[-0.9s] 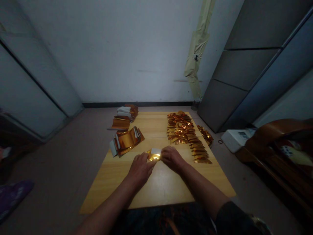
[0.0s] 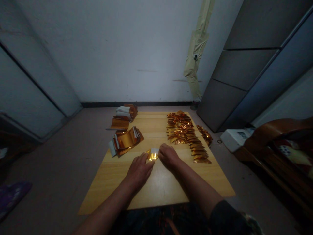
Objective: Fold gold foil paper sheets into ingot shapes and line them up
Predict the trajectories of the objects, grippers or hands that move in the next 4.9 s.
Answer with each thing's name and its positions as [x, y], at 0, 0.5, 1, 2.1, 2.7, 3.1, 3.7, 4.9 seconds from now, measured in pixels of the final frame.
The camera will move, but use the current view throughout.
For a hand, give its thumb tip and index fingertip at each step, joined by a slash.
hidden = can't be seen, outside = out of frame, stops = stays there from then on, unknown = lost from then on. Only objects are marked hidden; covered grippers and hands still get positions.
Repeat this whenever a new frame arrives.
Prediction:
left hand: [149, 167]/[154, 161] [149, 167]/[154, 161] [149, 167]/[155, 158] [153, 167]/[156, 160] [151, 159]/[152, 158] [149, 159]/[150, 160] [150, 159]/[151, 160] [150, 162]/[154, 159]
right hand: [160, 153]/[159, 155] [160, 153]/[160, 155] [159, 153]/[159, 154] [160, 155]/[159, 154] [158, 164]/[157, 163] [159, 169]/[157, 169] [156, 164]/[155, 165] [156, 158]/[155, 161]

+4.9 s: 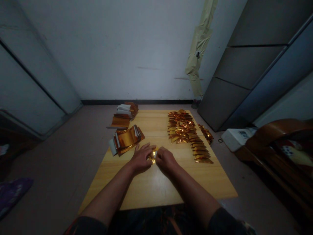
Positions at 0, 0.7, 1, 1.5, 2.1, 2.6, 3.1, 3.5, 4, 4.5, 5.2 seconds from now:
gold foil paper sheet: [154, 156] [154, 155] [155, 156] [156, 156] [157, 153] [159, 153] [160, 152] [160, 153] [161, 152] stops
left hand: [151, 161]/[154, 158] [154, 161]/[154, 157] [154, 161]/[152, 159] [153, 161]/[152, 159] [156, 159]/[157, 151] [155, 155]/[158, 153] [156, 155]/[155, 157] [156, 156]/[157, 155] [154, 156]/[158, 155] [154, 152]/[157, 152] [154, 151]/[155, 152]
right hand: [157, 157]/[156, 159] [156, 158]/[155, 159] [161, 158]/[159, 158] [164, 156]/[161, 154] [158, 163]/[156, 162] [166, 159]/[165, 160] [165, 160]/[164, 158] [164, 157]/[164, 159] [165, 156]/[165, 157] [168, 152]/[165, 153] [167, 150]/[166, 151]

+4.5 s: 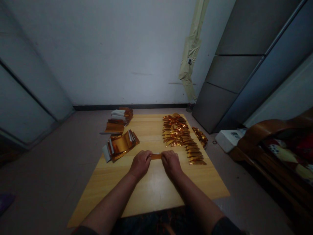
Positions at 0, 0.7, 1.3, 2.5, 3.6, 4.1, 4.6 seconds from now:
left hand: [150, 157]/[152, 157] [149, 155]/[150, 157] [151, 156]/[152, 157] [152, 156]/[152, 160] [152, 155]/[151, 157] [151, 163]/[155, 162] [149, 166]/[155, 160]
right hand: [163, 156]/[160, 157] [162, 154]/[162, 156] [161, 154]/[161, 155] [159, 158]/[161, 158] [161, 154]/[160, 154] [158, 155]/[157, 154] [155, 155]/[158, 152]

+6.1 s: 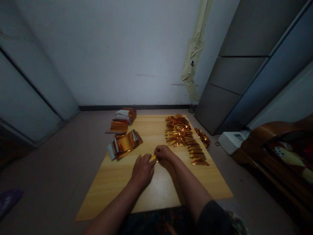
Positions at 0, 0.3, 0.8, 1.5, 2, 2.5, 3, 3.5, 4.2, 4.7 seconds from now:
left hand: [151, 166]/[157, 160] [152, 168]/[156, 162] [153, 168]/[155, 164] [151, 167]/[155, 159] [150, 169]/[155, 163] [155, 169]/[159, 161] [154, 168]/[158, 161] [153, 164]/[156, 160] [156, 153]/[154, 156] [156, 157]/[153, 159]
right hand: [158, 157]/[154, 156] [155, 158]/[154, 155] [155, 158]/[154, 155] [158, 158]/[156, 157] [163, 158]/[161, 157] [164, 159]/[161, 157] [162, 160]/[161, 156] [160, 159]/[160, 156] [156, 159]/[154, 155] [154, 161]/[154, 157]

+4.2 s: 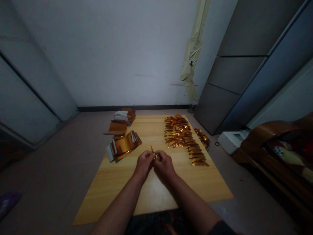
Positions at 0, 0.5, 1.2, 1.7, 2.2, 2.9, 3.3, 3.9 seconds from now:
right hand: [155, 159]/[153, 156] [153, 162]/[153, 158] [154, 163]/[156, 157] [154, 163]/[155, 156] [155, 161]/[154, 157] [160, 157]/[158, 156] [161, 156]/[160, 153] [161, 156]/[160, 153]

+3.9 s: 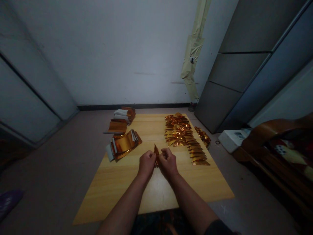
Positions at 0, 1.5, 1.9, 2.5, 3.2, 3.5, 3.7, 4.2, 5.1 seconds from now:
left hand: [155, 154]/[155, 159] [158, 157]/[157, 161] [156, 152]/[155, 147] [155, 153]/[154, 149] [153, 150]/[153, 151] [152, 150]/[153, 150] [152, 151]/[152, 149] [152, 153]/[153, 152] [153, 150]/[153, 152]

